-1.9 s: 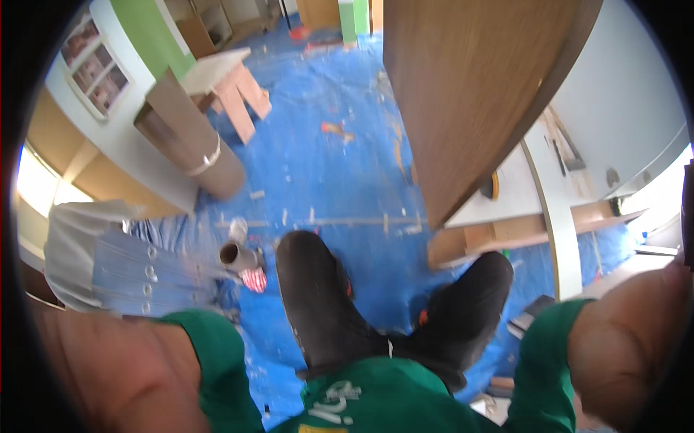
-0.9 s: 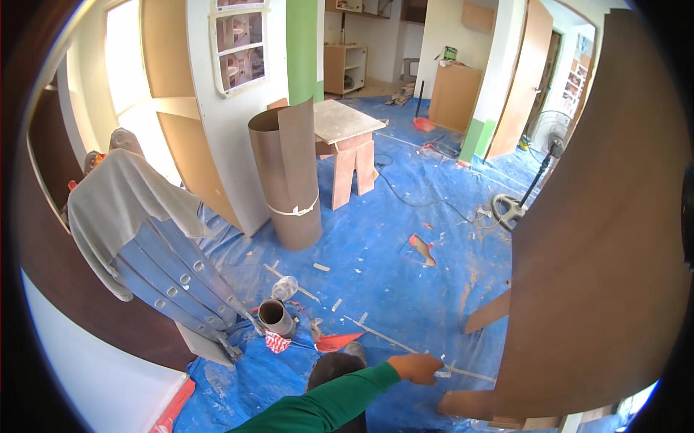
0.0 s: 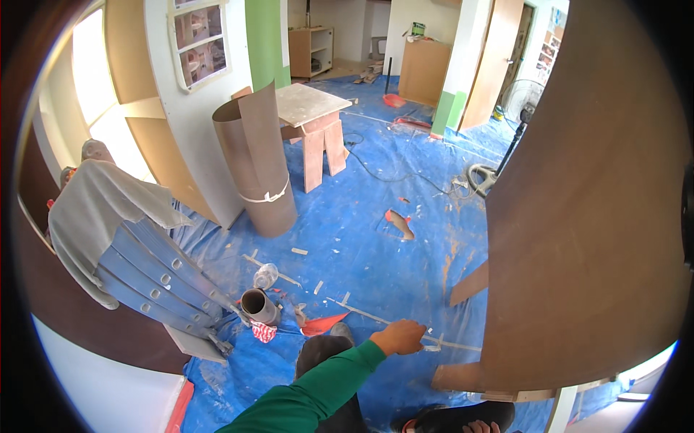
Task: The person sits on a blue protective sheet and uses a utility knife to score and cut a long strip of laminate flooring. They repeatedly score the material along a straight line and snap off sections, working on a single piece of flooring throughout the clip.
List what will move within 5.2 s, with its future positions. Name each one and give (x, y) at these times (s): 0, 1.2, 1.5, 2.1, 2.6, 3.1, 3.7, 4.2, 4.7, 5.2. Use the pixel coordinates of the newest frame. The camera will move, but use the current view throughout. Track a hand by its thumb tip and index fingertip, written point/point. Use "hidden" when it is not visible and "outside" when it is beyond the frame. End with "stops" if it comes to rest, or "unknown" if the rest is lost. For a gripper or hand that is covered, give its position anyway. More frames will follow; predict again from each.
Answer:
left hand: (421, 347)/(422, 330) (419, 355)/(417, 348) (421, 360)/(421, 348) (420, 360)/(419, 349) (420, 360)/(419, 350) stops

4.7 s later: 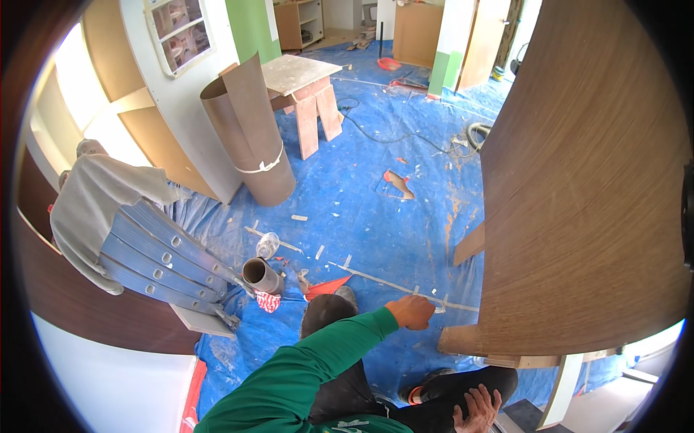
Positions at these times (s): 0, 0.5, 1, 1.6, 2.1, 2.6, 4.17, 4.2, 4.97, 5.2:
left hand: (422, 323)/(419, 318) (422, 323)/(419, 318) (421, 322)/(418, 318) (422, 323)/(419, 318) (423, 324)/(419, 318) (422, 323)/(419, 318) (387, 302)/(391, 280) (378, 301)/(382, 279) (352, 317)/(347, 298) (350, 319)/(348, 300)

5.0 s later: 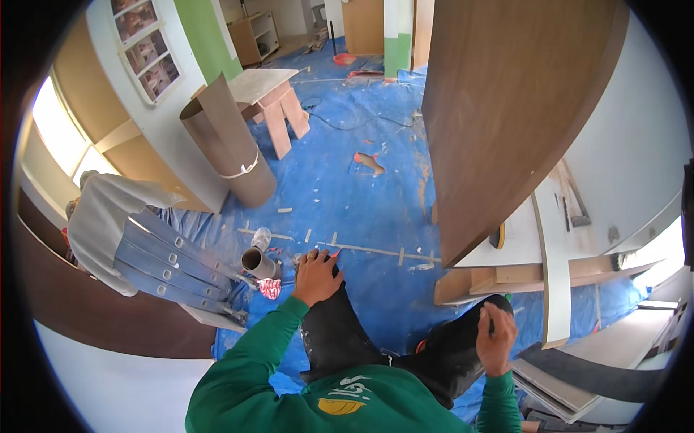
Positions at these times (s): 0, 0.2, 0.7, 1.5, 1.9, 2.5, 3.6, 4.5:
left hand: (341, 273)/(334, 258) (340, 274)/(335, 259) (338, 274)/(335, 260) (338, 275)/(335, 260) (336, 275)/(333, 263) (352, 257)/(345, 245) (360, 253)/(353, 244) (359, 254)/(352, 245)
right hand: (482, 313)/(485, 306) (475, 317)/(479, 308) (478, 326)/(481, 320) (477, 325)/(479, 321) (404, 321)/(408, 318) (398, 335)/(404, 333) stops

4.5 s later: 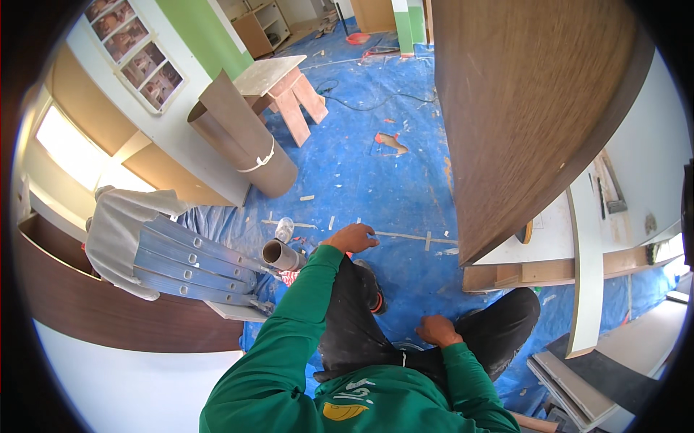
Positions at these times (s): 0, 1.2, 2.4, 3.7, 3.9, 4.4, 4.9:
hand saw with orange and black handle: (525, 232) (525, 232) (525, 232) (542, 239) (519, 162) (534, 226) (548, 263)
left hand: (377, 244)/(371, 234) (377, 244)/(372, 234) (379, 243)/(373, 232) (474, 230)/(455, 184) (482, 234)/(461, 175) (471, 236)/(447, 181) (472, 234)/(449, 174)
right hand: (416, 329)/(424, 325) (417, 329)/(425, 326) (415, 329)/(423, 324) (531, 269)/(541, 236) (517, 179)/(516, 161) (527, 265)/(533, 227) (537, 288)/(546, 256)

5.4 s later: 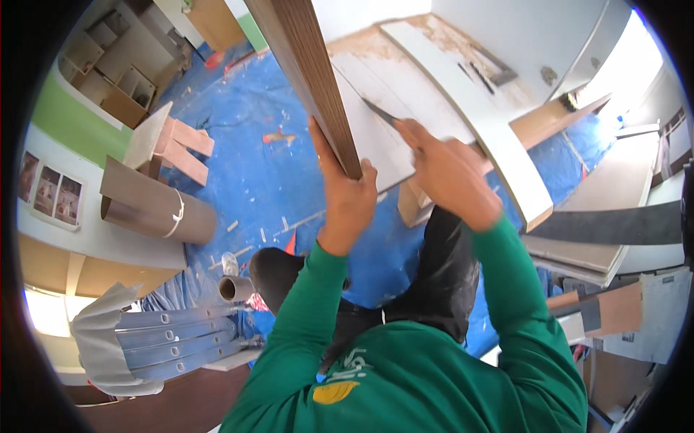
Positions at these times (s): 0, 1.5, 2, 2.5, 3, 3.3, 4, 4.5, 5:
hand saw with orange and black handle: (393, 121) (376, 105) (426, 156) (424, 149) (403, 122) (400, 109) (373, 91) (386, 111) (397, 132)
left hand: (363, 166)/(311, 126) (362, 167)/(315, 127) (360, 172)/(311, 135) (362, 169)/(313, 130) (367, 159)/(312, 118) (369, 164)/(315, 121) (370, 162)/(323, 119) (365, 165)/(315, 123) (363, 174)/(317, 138)
right hand: (421, 151)/(408, 124) (408, 134)/(396, 111) (438, 177)/(427, 143) (443, 182)/(430, 147) (426, 153)/(403, 122) (415, 138)/(399, 113) (390, 106)/(385, 94) (414, 144)/(405, 119) (420, 155)/(413, 124)

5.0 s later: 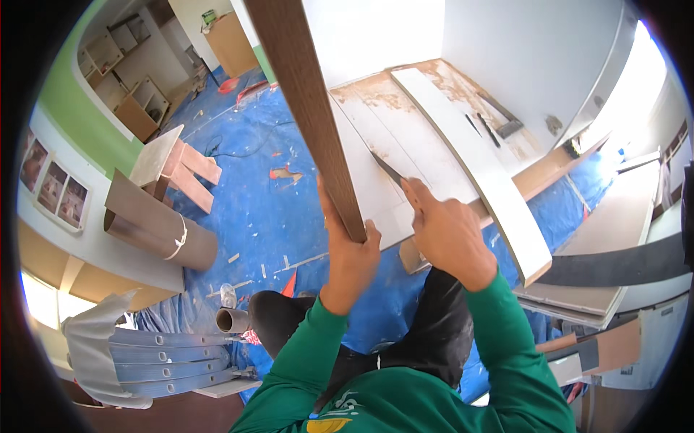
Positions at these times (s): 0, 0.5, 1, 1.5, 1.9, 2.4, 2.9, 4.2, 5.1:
hand saw with orange and black handle: (400, 181) (405, 186) (392, 171) (423, 213) (386, 161) (380, 149) (386, 152) (384, 144) (382, 170)
left hand: (365, 229)/(321, 192) (364, 230)/(341, 199) (371, 225)/(322, 181) (364, 226)/(318, 186) (367, 221)/(323, 180) (368, 214)/(329, 184) (368, 216)/(337, 190) (371, 212)/(338, 180) (351, 239)/(323, 205)
right hand: (420, 214)/(414, 182) (424, 218)/(418, 184) (415, 185)/(408, 170) (439, 237)/(428, 205) (408, 194)/(401, 169) (393, 169)/(389, 154) (398, 183)/(394, 163) (387, 158)/(387, 152) (383, 183)/(386, 158)

